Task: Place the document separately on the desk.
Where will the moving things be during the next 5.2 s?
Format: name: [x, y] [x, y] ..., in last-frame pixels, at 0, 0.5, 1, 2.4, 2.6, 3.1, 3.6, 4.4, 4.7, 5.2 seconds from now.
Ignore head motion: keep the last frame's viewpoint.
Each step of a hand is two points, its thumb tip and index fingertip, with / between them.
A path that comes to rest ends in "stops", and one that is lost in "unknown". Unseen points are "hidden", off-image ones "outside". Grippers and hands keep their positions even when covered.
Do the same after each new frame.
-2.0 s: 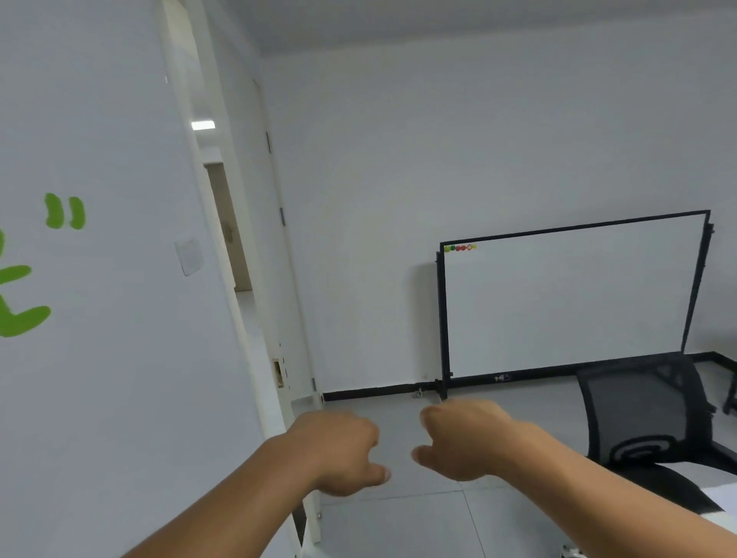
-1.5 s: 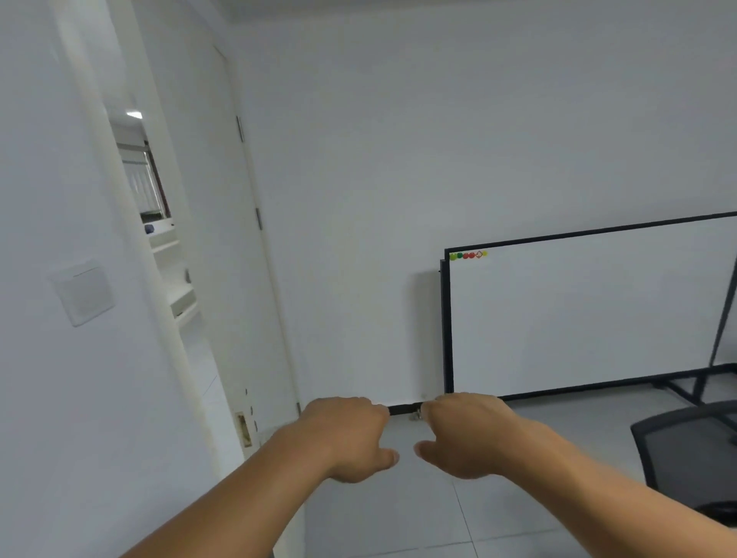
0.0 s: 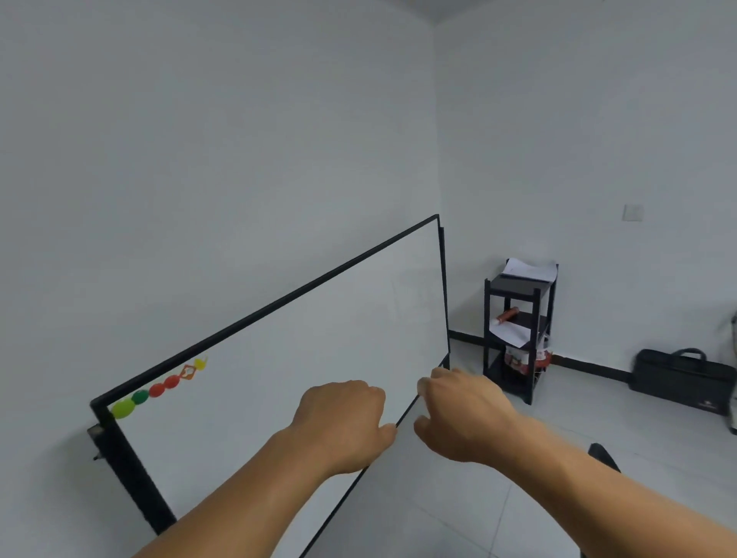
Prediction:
left hand: [393, 422]/[371, 415] [408, 323]/[401, 317] [470, 282]/[466, 280] [577, 231]/[572, 231] [586, 228]/[579, 230] [575, 232]/[566, 234] [556, 235]/[548, 239] [528, 261]/[532, 261] [522, 268]/[523, 269] [520, 271]/[519, 269]
right hand: [421, 411]/[435, 410] [425, 317]/[433, 315] [484, 277]/[490, 276] [583, 228]/[590, 228] [600, 225]/[605, 227] [583, 227]/[584, 228] [562, 230]/[563, 232] [533, 253]/[529, 256] [529, 259]/[526, 262] [530, 266]/[529, 267]

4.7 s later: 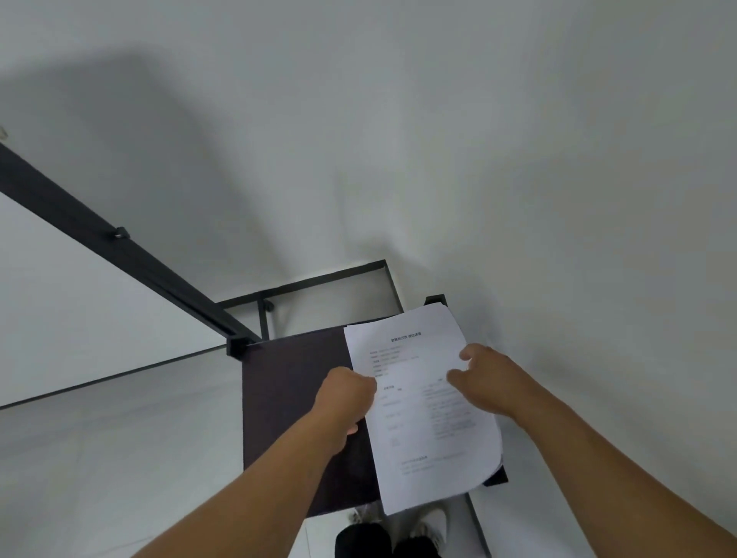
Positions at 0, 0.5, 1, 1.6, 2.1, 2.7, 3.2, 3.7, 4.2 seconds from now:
stack of printed documents: [421, 406] [422, 405] [420, 409] [385, 375] [289, 237] hidden hidden hidden hidden
left hand: [362, 390]/[369, 391] [363, 383]/[365, 377] [370, 388]/[364, 375] [316, 358]/[325, 345] [177, 224]/[206, 237] unknown
right hand: [451, 370]/[463, 352] [456, 373]/[471, 365] [459, 379]/[457, 366] [426, 342]/[419, 321] [376, 185]/[347, 146] unknown

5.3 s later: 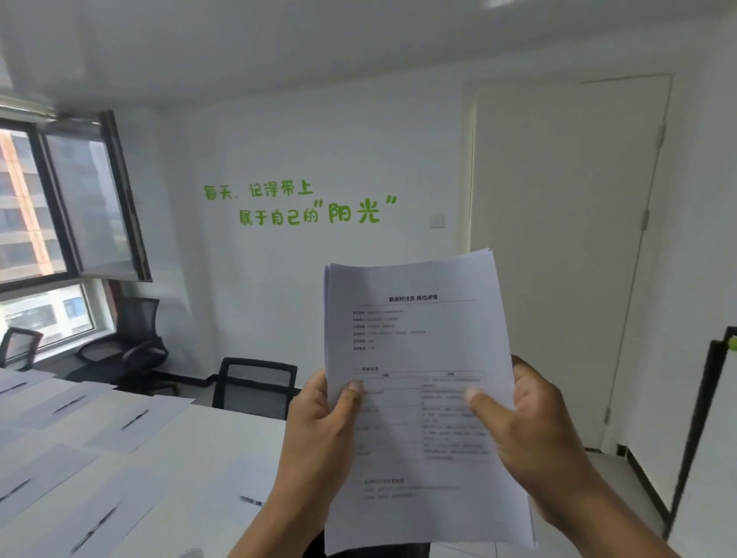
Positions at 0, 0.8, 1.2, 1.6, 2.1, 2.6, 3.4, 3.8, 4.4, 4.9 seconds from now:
stack of printed documents: [421, 400] [353, 319] [319, 332] [274, 363] [267, 411] [274, 463] [268, 486] [265, 496] [249, 518] [251, 528]
stapled printed document: hidden hidden hidden hidden hidden hidden [269, 476] [271, 475] [274, 468] [281, 454]
left hand: [352, 381]/[364, 372] [316, 313]/[322, 310] [287, 333]/[291, 331] [243, 370]/[247, 364] [237, 423]/[237, 417] [254, 481]/[247, 477] [237, 508]/[241, 504] [240, 511]/[238, 509] [230, 522]/[229, 519] [222, 548]/[219, 545]
right hand: [478, 391]/[465, 374] [378, 310]/[372, 304] [337, 322]/[332, 317] [293, 353]/[285, 346] [283, 394]/[272, 389] [283, 437]/[276, 441] [276, 457]/[286, 450] [275, 453]/[285, 460] [278, 447]/[279, 448] [290, 435]/[295, 435]

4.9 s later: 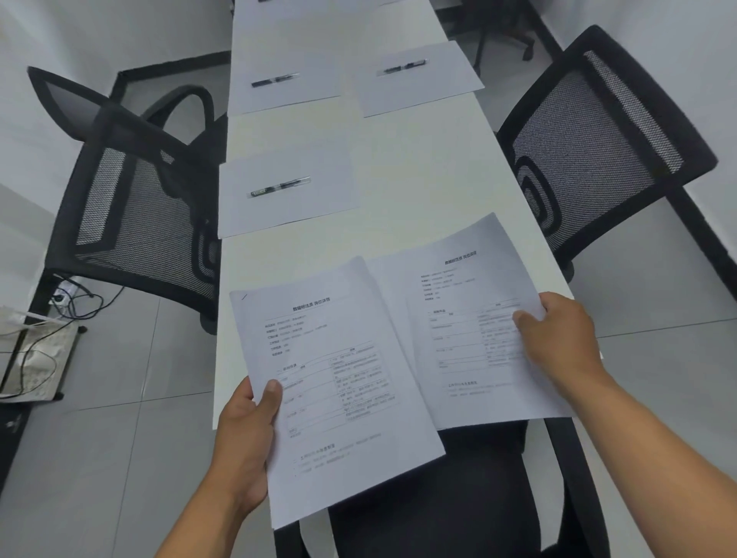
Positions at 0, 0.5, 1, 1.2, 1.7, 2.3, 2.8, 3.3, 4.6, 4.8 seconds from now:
stack of printed documents: [332, 388] [347, 392] [359, 382] [357, 380] [355, 379] [337, 402] [12, 533] hidden outside outside
left hand: [275, 381]/[284, 367] [288, 380]/[298, 368] [300, 370]/[310, 357] [298, 369]/[307, 355] [291, 367]/[302, 352] [214, 384]/[240, 356] outside unknown
right hand: [524, 311]/[528, 326] [505, 308]/[508, 318] [496, 319]/[504, 323] [497, 325]/[516, 316] [444, 300]/[466, 338] [404, 361]/[393, 353] [108, 472]/[95, 439] unknown

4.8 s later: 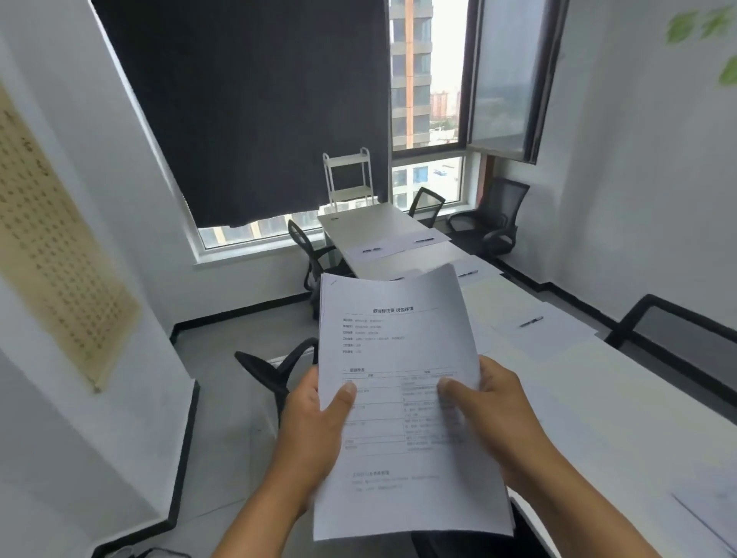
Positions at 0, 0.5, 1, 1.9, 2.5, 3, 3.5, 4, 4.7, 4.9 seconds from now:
stack of printed documents: [403, 403] [449, 388] [491, 409] [509, 418] [510, 423] [493, 396] [490, 392] [497, 402] [517, 409] [521, 408]
stapled printed document: hidden hidden hidden hidden [525, 436] [547, 456] [569, 483] [570, 485] [582, 488] [582, 488]
left hand: [347, 382]/[352, 369] [410, 360]/[417, 355] [461, 380]/[469, 376] [493, 387]/[497, 389] [492, 388]/[500, 397] [486, 370]/[493, 380] [476, 359]/[484, 366] [484, 367]/[490, 376] [502, 371]/[508, 382] [504, 370]/[510, 382]
right hand: [447, 383]/[440, 374] [494, 380]/[490, 373] [528, 409]/[525, 407] [547, 439]/[539, 438] [557, 453]/[559, 455] [585, 473]/[582, 473] [609, 510]/[607, 508] [612, 515]/[610, 512] [598, 485]/[609, 488] [579, 429]/[562, 438]

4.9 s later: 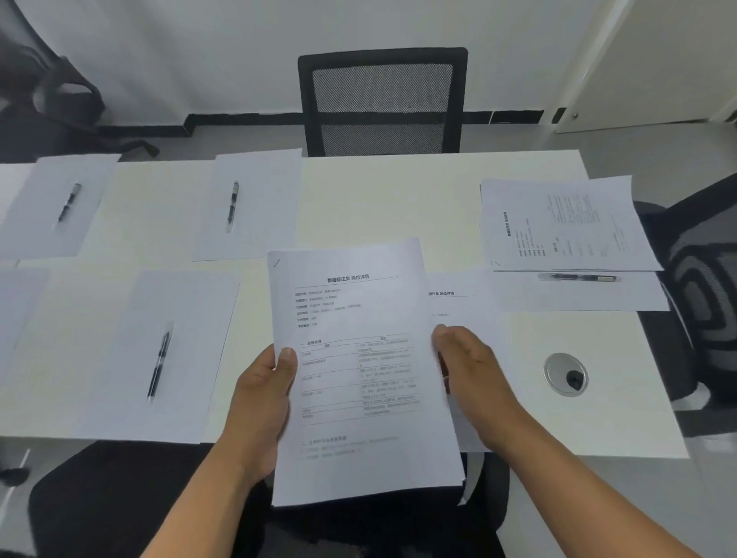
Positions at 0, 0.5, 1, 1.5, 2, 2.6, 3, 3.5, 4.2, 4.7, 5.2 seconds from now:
stack of printed documents: [359, 370] [330, 391] [197, 479] outside outside outside outside [73, 422] [117, 400] [102, 418] [67, 426]
stapled printed document: hidden hidden hidden hidden hidden hidden hidden hidden [134, 390] [160, 384] [221, 371]
left hand: [290, 348]/[311, 348] [240, 365]/[272, 363] [38, 478]/[100, 454] unknown
right hand: [437, 327]/[429, 355] [382, 364]/[378, 357] [272, 426]/[263, 417] outside outside outside outside [126, 396]/[123, 388] [175, 377]/[175, 367] [197, 375]/[199, 371] [257, 367]/[257, 364]

